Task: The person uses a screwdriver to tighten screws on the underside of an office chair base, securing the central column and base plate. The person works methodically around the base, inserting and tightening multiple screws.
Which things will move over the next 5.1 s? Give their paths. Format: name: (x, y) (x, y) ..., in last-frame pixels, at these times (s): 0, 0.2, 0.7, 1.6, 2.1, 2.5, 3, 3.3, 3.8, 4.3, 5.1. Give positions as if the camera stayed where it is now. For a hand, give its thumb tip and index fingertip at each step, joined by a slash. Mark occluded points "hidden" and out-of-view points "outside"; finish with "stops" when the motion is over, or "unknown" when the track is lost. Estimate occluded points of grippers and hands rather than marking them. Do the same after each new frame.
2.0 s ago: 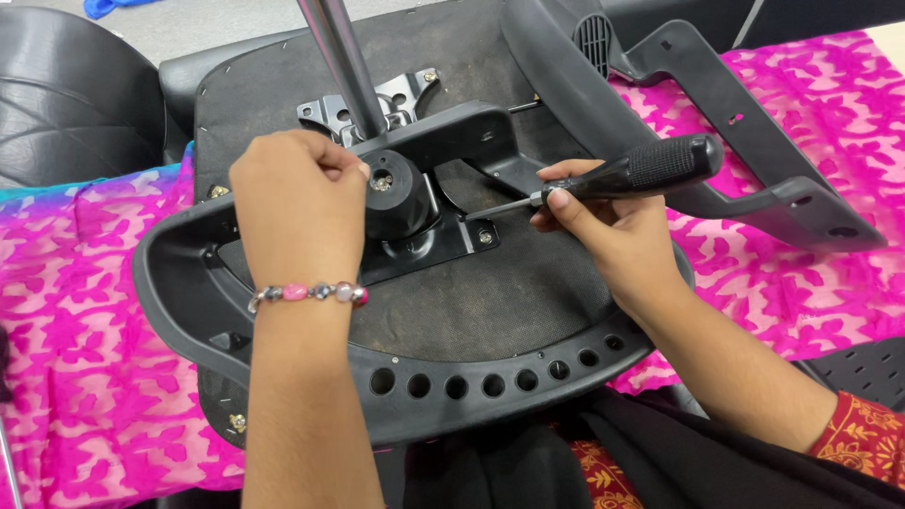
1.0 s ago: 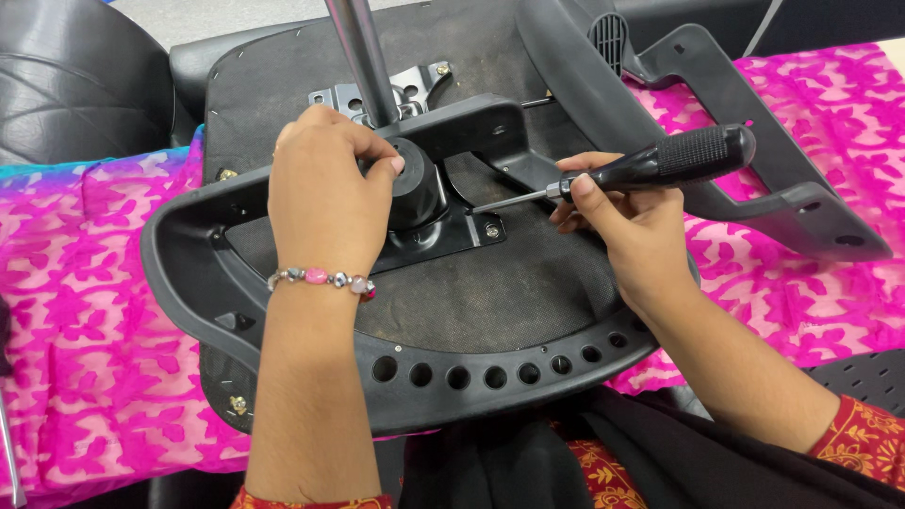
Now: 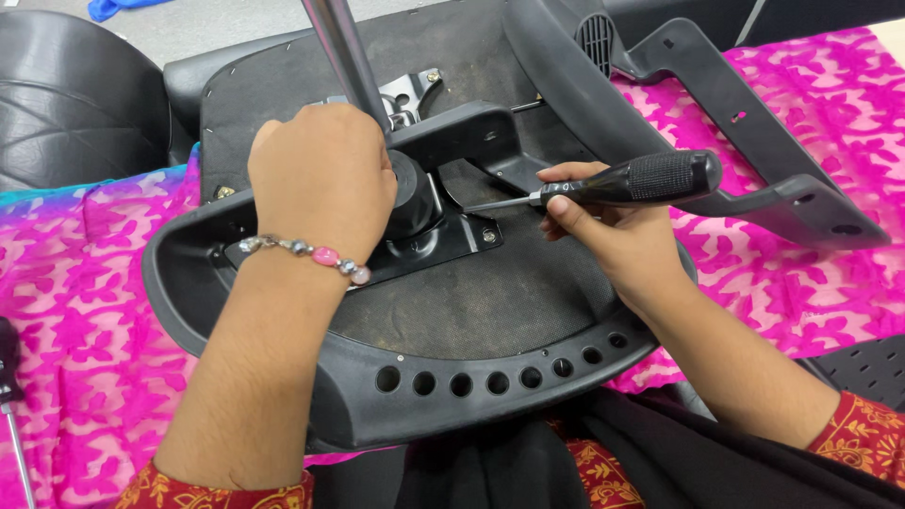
large screwdriver with black ribbed handle: (602, 187) (603, 186) (607, 184) (563, 232) (504, 278) (491, 275) stops
left hand: (376, 163)/(365, 170) (373, 159)/(369, 164) (380, 166)/(380, 174) (378, 168)/(369, 164) (370, 151)/(369, 162) (374, 166)/(382, 171) (375, 169)/(380, 178) (377, 173)/(368, 167) (408, 218)/(369, 166) (409, 225)/(368, 169) (405, 198)/(379, 164)
right hand: (553, 203)/(544, 178) (553, 202)/(544, 177) (558, 199)/(552, 176) (527, 244)/(521, 210) (520, 261)/(490, 260) (511, 253)/(467, 233) (516, 249)/(478, 230) (480, 205)/(464, 190) (390, 205)/(401, 192) (389, 189)/(403, 181) (393, 175)/(413, 166)

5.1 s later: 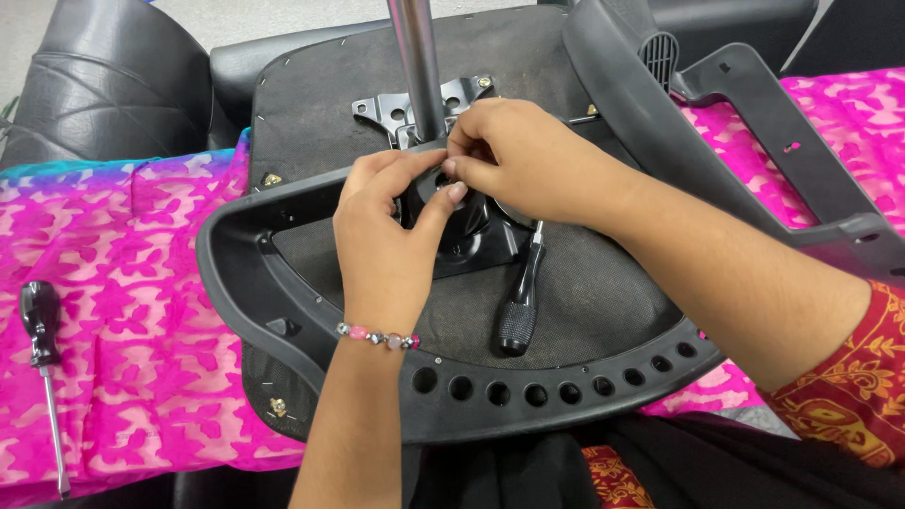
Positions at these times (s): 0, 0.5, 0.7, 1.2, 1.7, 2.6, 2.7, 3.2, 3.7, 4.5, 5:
small metal screw: (443, 173) (529, 184) (563, 189) (648, 200) hidden hidden hidden (692, 292) (686, 294) hidden hidden
left hand: (460, 192)/(437, 156) (488, 183)/(476, 185) (521, 188)/(509, 190) (656, 236)/(634, 204) (665, 279)/(646, 284) (688, 292)/(681, 298) (688, 285)/(683, 297) (691, 285)/(687, 298) (683, 291)/(683, 296) (700, 319)/(689, 301) (702, 322)/(688, 310)
right hand: (448, 169)/(467, 161) (488, 166)/(495, 173) (524, 178)/(529, 190) (664, 198)/(653, 205) (684, 251)/(693, 241) (690, 287)/(696, 275) (692, 296)/(696, 283) (698, 303)/(712, 292) (693, 302)/(704, 287) (685, 301)/(689, 289) (684, 301)/(691, 285)

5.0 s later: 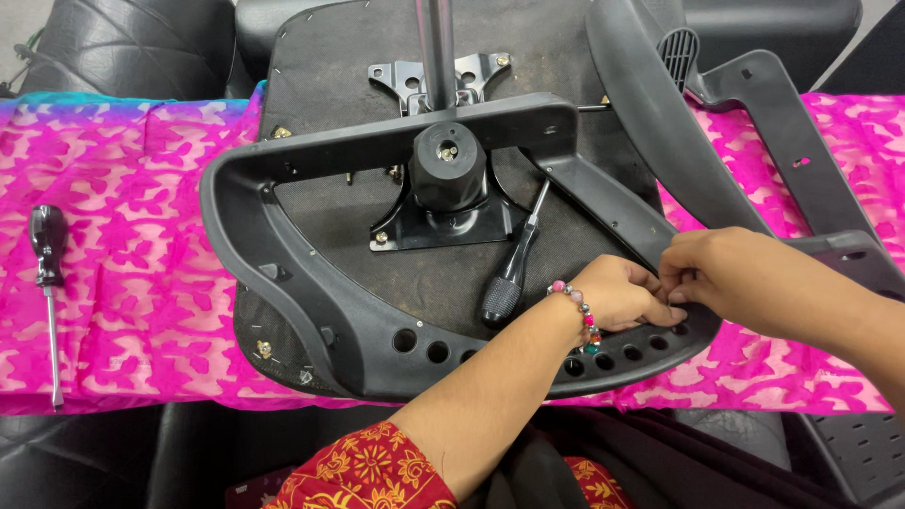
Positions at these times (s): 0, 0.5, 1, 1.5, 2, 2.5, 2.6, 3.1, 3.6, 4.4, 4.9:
large screwdriver with black ribbed handle: (519, 254) (519, 254) (519, 254) (519, 254) (519, 254) (519, 254) (519, 254) (515, 269) (521, 270) (858, 225) (852, 259)
left hand: (682, 322)/(671, 310) (681, 319)/(667, 308) (683, 321)/(669, 313) (691, 303)/(664, 312) (682, 301)/(661, 310) (645, 291)/(644, 261) (636, 291)/(631, 265) (666, 291)/(655, 304) (664, 293)/(672, 280) (683, 307)/(656, 314) (679, 307)/(662, 310)
right hand: (664, 298)/(675, 283) (663, 295)/(685, 285) (665, 304)/(694, 289) (674, 292)/(709, 290) (691, 279)/(714, 279) (520, 268)/(515, 250) (516, 264)/(511, 238) (551, 226)/(516, 218) (541, 234)/(512, 228) (738, 239)/(735, 241) (738, 267)/(742, 265)

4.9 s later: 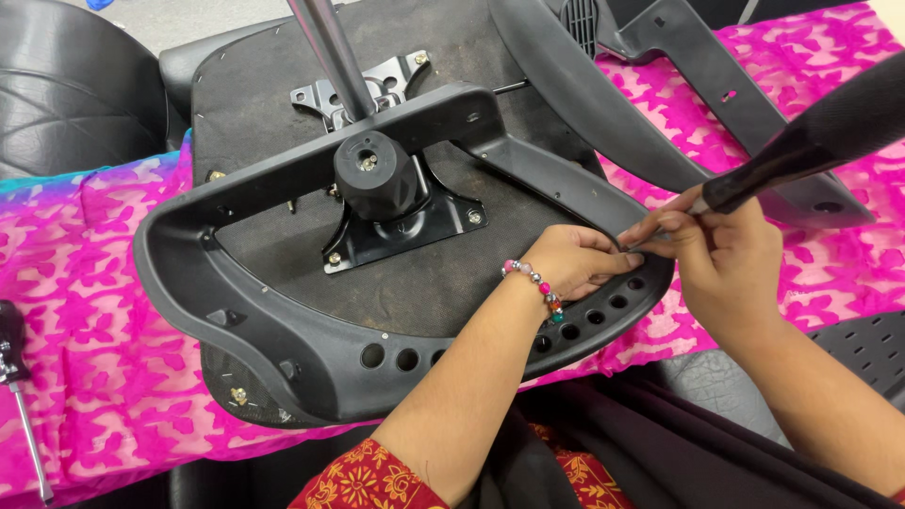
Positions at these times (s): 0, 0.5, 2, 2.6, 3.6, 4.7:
large screwdriver with black ribbed handle: (756, 175) (767, 163) (764, 183) (755, 197) (749, 175) (755, 159)
left hand: (638, 259)/(623, 265) (636, 259)/(624, 268) (622, 247)/(628, 260) (630, 245)/(627, 261) (621, 252)/(615, 263) (630, 244)/(625, 267)
right hand: (671, 207)/(674, 204) (687, 199)/(690, 195) (673, 216)/(667, 219) (674, 222)/(667, 226) (656, 224)/(654, 223) (675, 223)/(660, 218)

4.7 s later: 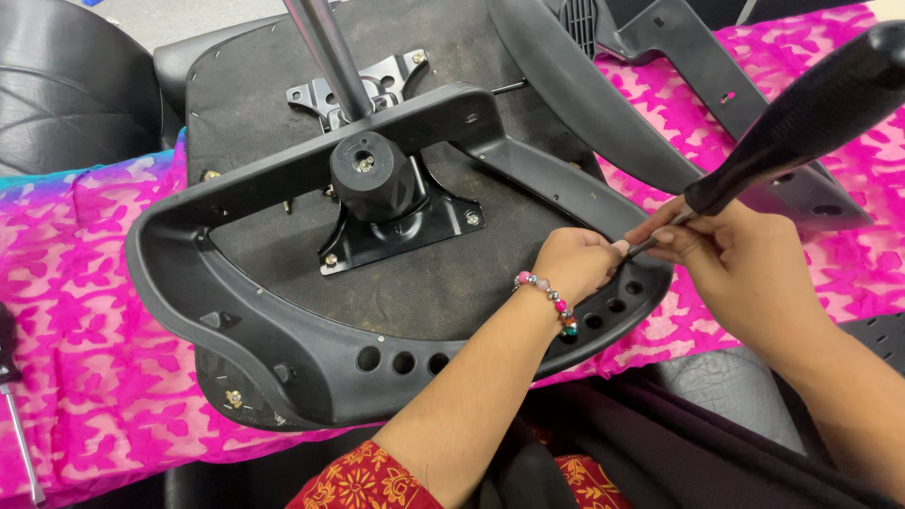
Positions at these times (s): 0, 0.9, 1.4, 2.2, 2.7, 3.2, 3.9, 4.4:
large screwdriver with black ribbed handle: (749, 164) (740, 160) (727, 184) (737, 165) (708, 158) (705, 168) (700, 178) (693, 155)
right hand: (671, 227)/(656, 222) (639, 229)/(658, 194) (659, 244)/(642, 231) (649, 228)/(681, 161) (678, 188)/(674, 165) (657, 215)/(651, 182) (754, 198)/(639, 171) (674, 204)/(646, 196)

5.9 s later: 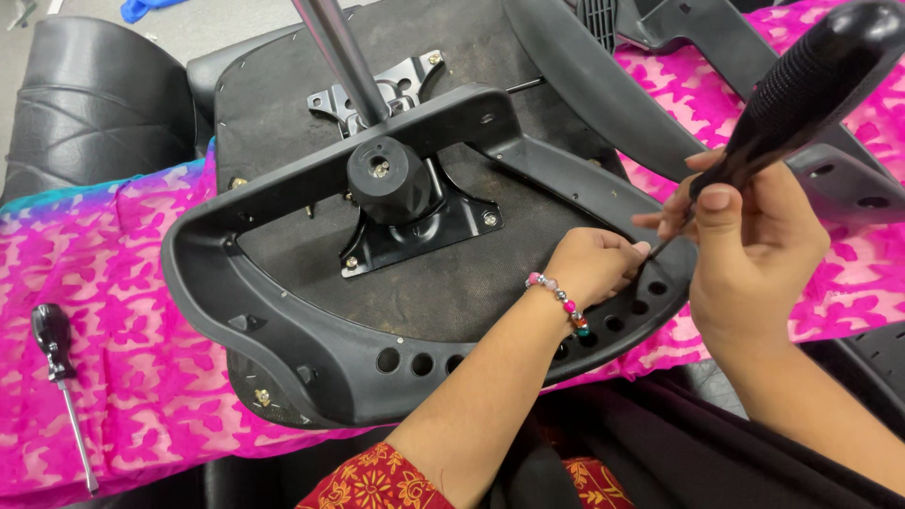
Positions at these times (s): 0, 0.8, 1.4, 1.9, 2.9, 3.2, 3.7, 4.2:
large screwdriver with black ribbed handle: (749, 153) (734, 160) (761, 177) (731, 159) (678, 157) (733, 173) (668, 169) (674, 153)
right hand: (712, 186)/(693, 174) (697, 256)/(693, 287) (672, 152)/(670, 204) (683, 218)/(651, 228) (616, 212)/(613, 227) (664, 157)/(660, 212) (682, 193)/(626, 192) (645, 189)/(653, 175)

